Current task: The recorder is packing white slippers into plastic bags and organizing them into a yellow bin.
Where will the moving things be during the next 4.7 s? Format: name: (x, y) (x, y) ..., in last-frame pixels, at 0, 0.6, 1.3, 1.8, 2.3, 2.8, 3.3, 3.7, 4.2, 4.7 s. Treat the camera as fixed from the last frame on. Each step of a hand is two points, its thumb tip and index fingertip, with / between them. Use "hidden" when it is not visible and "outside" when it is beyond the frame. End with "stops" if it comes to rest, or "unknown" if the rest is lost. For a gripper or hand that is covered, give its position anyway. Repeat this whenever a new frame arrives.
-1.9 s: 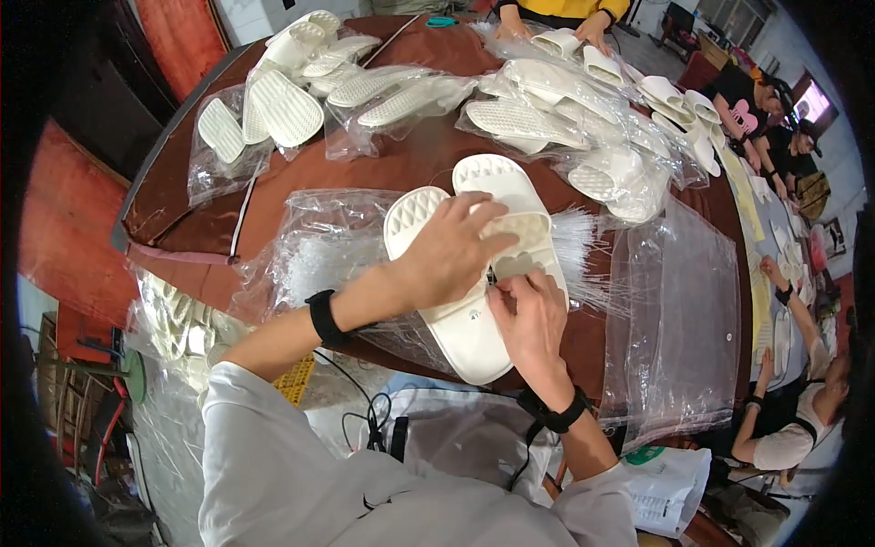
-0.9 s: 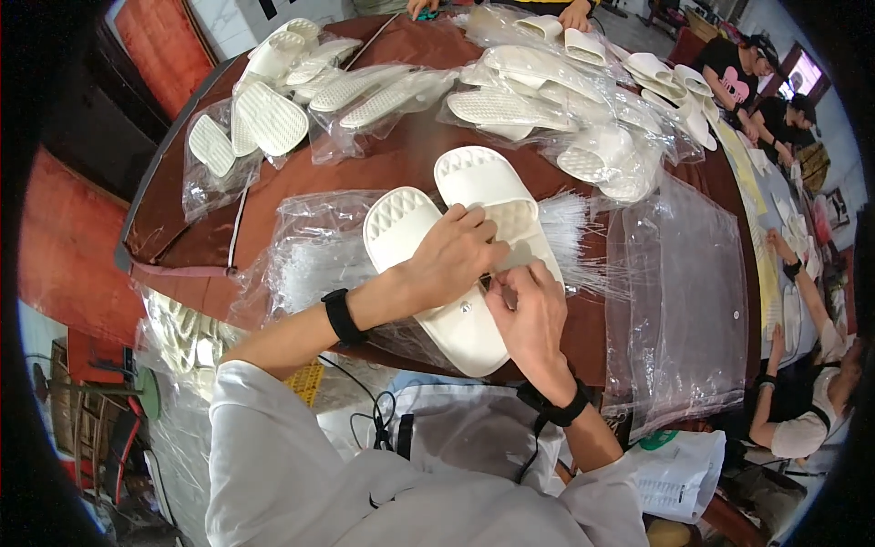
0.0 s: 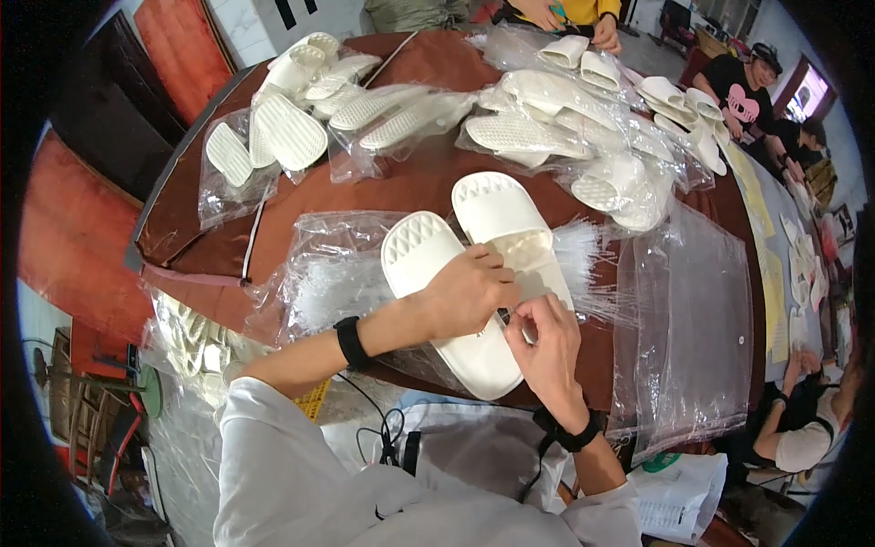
white slipper: (448, 308) (467, 313) (718, 442) (764, 437) (746, 344) (773, 356) stops
white slipper: (511, 243) (521, 251) (648, 289) (729, 324) (756, 337) stops
white slipper: (607, 183) (607, 183) (607, 183) (607, 183) (607, 183) (607, 183) (608, 184) (622, 211) (512, 307) (505, 294)
white slipper: (645, 200) (645, 200) (645, 200) (645, 200) (645, 200) (645, 200) (643, 202) (689, 198) (495, 249) (508, 172)
clear plastic bag: (625, 191) (625, 191) (625, 191) (625, 191) (625, 191) (625, 191) (623, 192) (643, 190) (513, 283) (511, 244)
left hand: (493, 308)/(504, 303) (455, 291)/(453, 214) (541, 303)/(547, 245) (646, 392)/(689, 354) (622, 392)/(652, 349) (643, 376)/(655, 338) (620, 240)/(593, 223) (635, 138)/(629, 153) (381, 256)/(414, 289) (412, 198)/(439, 174)
right hand: (516, 320)/(525, 317) (470, 283)/(485, 247) (599, 354)/(621, 349) (743, 410)/(744, 413) (756, 332)/(763, 330) (675, 375)/(692, 353) (642, 376)/(655, 355) (642, 369)/(656, 350) (647, 367)/(659, 347) (563, 361)/(572, 336)

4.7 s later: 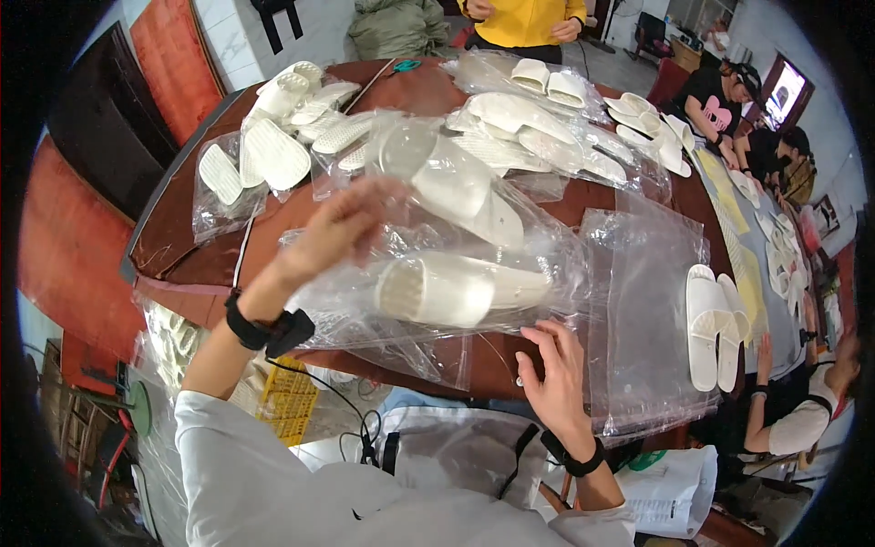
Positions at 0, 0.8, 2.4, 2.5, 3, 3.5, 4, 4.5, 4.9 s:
white slipper: (461, 290) (423, 283) (397, 295) stops
white slipper: (451, 181) (468, 156) (415, 240) stops
clear plastic bag: (465, 246) (431, 176) (483, 306) (486, 307) (498, 310) (502, 307) (546, 300) (564, 300) (606, 305)
left hand: (377, 210)/(401, 188) (356, 27)/(376, 40) (407, 224)/(409, 222) (408, 228)/(408, 225) (424, 207)/(423, 191) (477, 182)/(471, 189) (459, 222)/(442, 233) (469, 222)/(458, 226) (504, 223)/(497, 227)
right hand: (525, 355)/(532, 330) (524, 356)/(530, 334) (593, 369)/(606, 345) (595, 366)/(609, 343) (614, 340)/(623, 321) (627, 346)/(628, 342) (659, 346)/(659, 344) (678, 362)/(684, 360) (648, 400)/(644, 407)

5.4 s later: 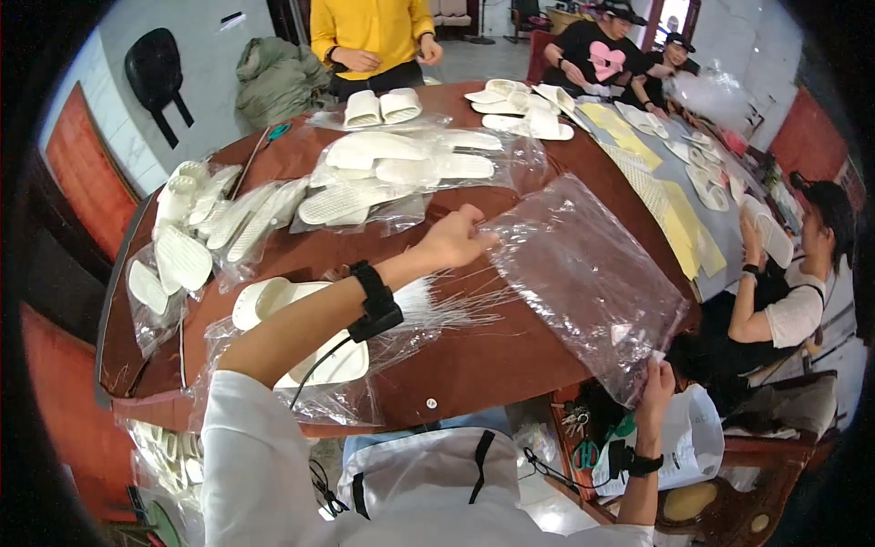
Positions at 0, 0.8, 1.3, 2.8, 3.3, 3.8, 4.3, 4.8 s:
white slipper: (308, 358) (308, 358) (308, 358) (408, 375) (409, 375) (431, 385) (420, 379) (411, 383)
white slipper: (280, 301) (283, 305) (291, 302) (413, 316) (413, 314) (423, 311) (423, 310) (411, 315)
clear plastic bag: (585, 280) (568, 263) (520, 273) hidden hidden hidden hidden hidden
left hand: (496, 240)/(480, 221) (265, 335)/(257, 308) (255, 327)/(243, 314) (348, 329)/(351, 316) (338, 340)/(344, 330) (413, 361)/(418, 345) (457, 347)/(464, 342) (401, 347)/(402, 311)
right hand: (653, 361)/(649, 370) (631, 339)/(629, 338) (471, 377)/(470, 361) (432, 372)/(430, 364) (483, 368)/(481, 359) (469, 352)/(476, 346) (478, 352)/(483, 345) (440, 356)/(438, 321)

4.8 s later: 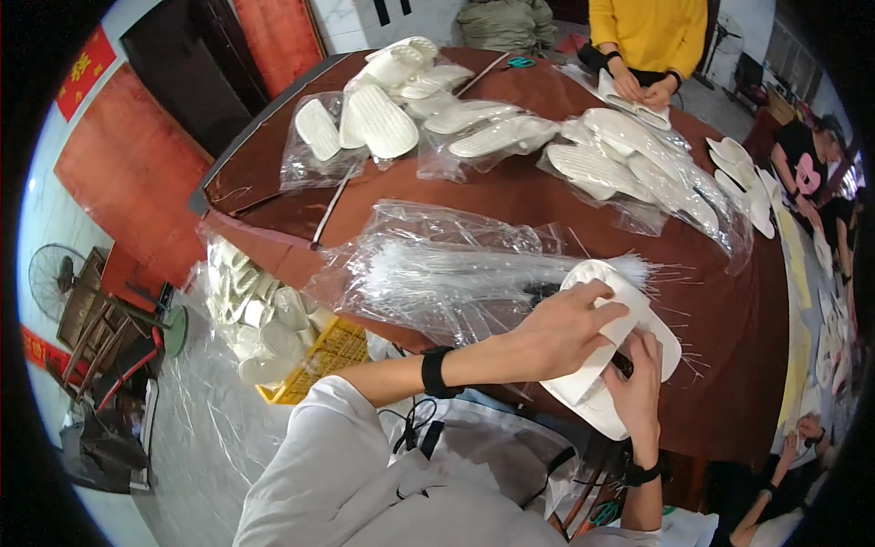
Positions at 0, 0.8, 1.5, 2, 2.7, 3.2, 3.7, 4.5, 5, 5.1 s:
white slipper: (581, 376) (711, 392) (755, 363) stops
white slipper: (626, 317) (744, 375) (775, 374) stops
white slipper: (596, 171) (596, 171) (596, 171) (594, 175) (623, 187) (574, 246) (528, 325) (505, 339) stops
white slipper: hidden (640, 181) (640, 181) (631, 175) (670, 187) (631, 183) (572, 209) (532, 276) stops
clear plastic bag: hidden (616, 185) (616, 185) (607, 186) (646, 202) (622, 193) (562, 238) (499, 281) (504, 285) (508, 284)
left hand: (601, 341)/(626, 310) (530, 366)/(552, 327) (534, 371)/(563, 329) (562, 195)/(577, 170) (598, 162)/(611, 159) (623, 90)/(630, 86) (510, 103)/(543, 105) (407, 267)/(382, 226) (423, 305)/(420, 289) (424, 302)/(424, 288)
right hand: (605, 363)/(623, 332) (736, 396)/(739, 395) (744, 370)/(763, 359) (642, 376)/(653, 362) (653, 378)/(663, 365) unknown

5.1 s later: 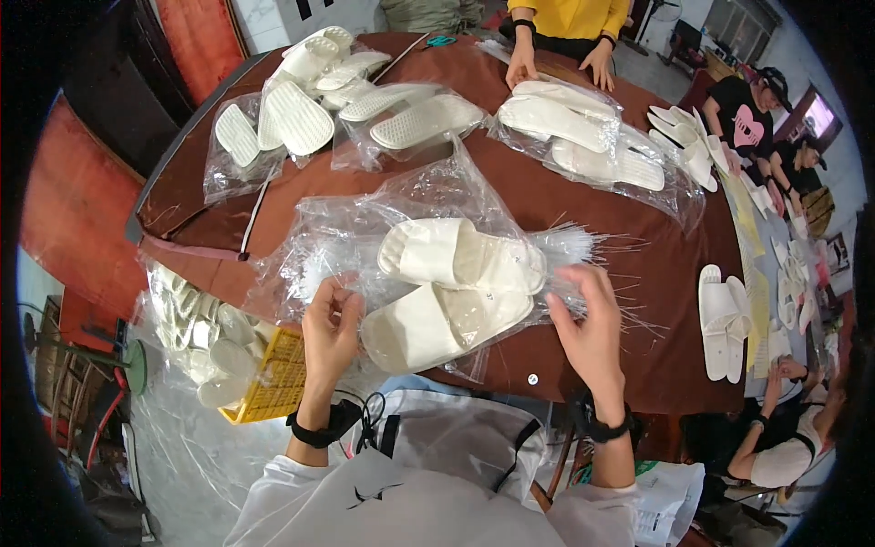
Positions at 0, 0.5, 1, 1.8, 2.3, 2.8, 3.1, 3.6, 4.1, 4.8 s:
white slipper: (443, 323) (424, 307) (468, 307) (444, 328) (501, 337) (505, 311) (485, 315) stops
white slipper: (461, 256) (488, 273) (548, 268) (499, 260) (555, 280) (562, 280) (544, 281) (553, 295) stops
clear plastic bag: (437, 267) (480, 270) (516, 252) (462, 272) (444, 268) (262, 198) (319, 214) (501, 315) (516, 333) (535, 332)
left hand: (355, 297)/(353, 282) (360, 207)/(378, 192) (473, 138)/(510, 129) (449, 173)/(476, 168) (342, 157)/(363, 148) (119, 225)/(124, 204) (218, 182)/(235, 159) (469, 233)/(494, 229) (544, 277)/(557, 277) (472, 243)/(464, 243)
right hand: (558, 294)/(564, 277) (587, 351)/(589, 354) (552, 358)/(560, 340) (495, 324)/(506, 313) (550, 325)/(557, 324) (533, 296)/(545, 307) (542, 307)/(541, 299) (630, 370)/(617, 363) (616, 275)/(603, 262) (637, 281)/(625, 283)

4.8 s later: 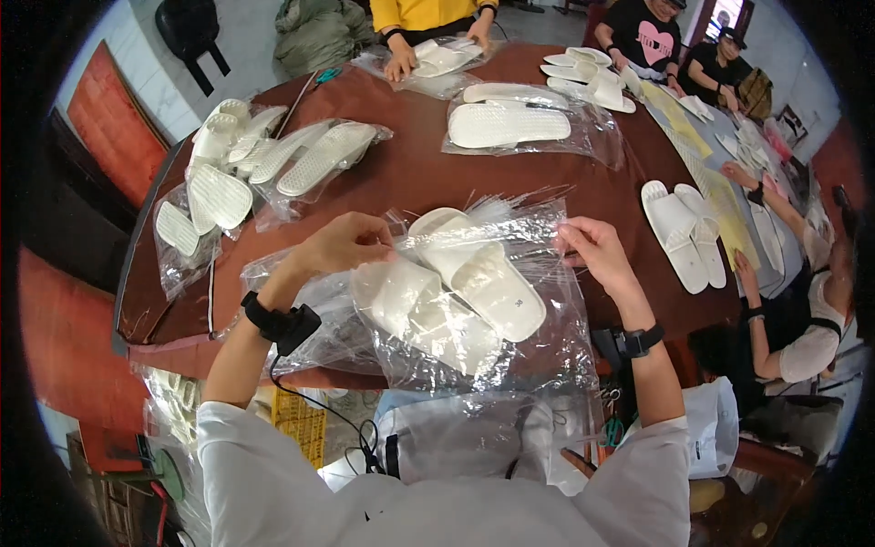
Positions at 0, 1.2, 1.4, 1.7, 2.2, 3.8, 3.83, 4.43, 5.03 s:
white slipper: (479, 272) (479, 272) (479, 272) (479, 272) (479, 272) (479, 272) (479, 272) (460, 270) (443, 284)
clear plastic bag: (479, 315) (511, 302) (533, 301) (580, 299) (585, 269) (607, 257) stops
left hand: (390, 254)/(384, 257) (519, 196)/(513, 193) (533, 191)/(526, 192) (533, 217)/(538, 178) (567, 323)/(578, 268) (354, 356)/(361, 270) (350, 357)/(348, 268) (341, 359)/(337, 273) (342, 358)/(331, 268)
right hand: (566, 228)/(557, 234) (600, 324)/(601, 330) (625, 312)/(623, 320) (653, 277)/(655, 280) (660, 261)/(668, 264) (573, 319)/(576, 291) (558, 322)/(562, 291) (480, 301)/(516, 266) (463, 320)/(494, 282)

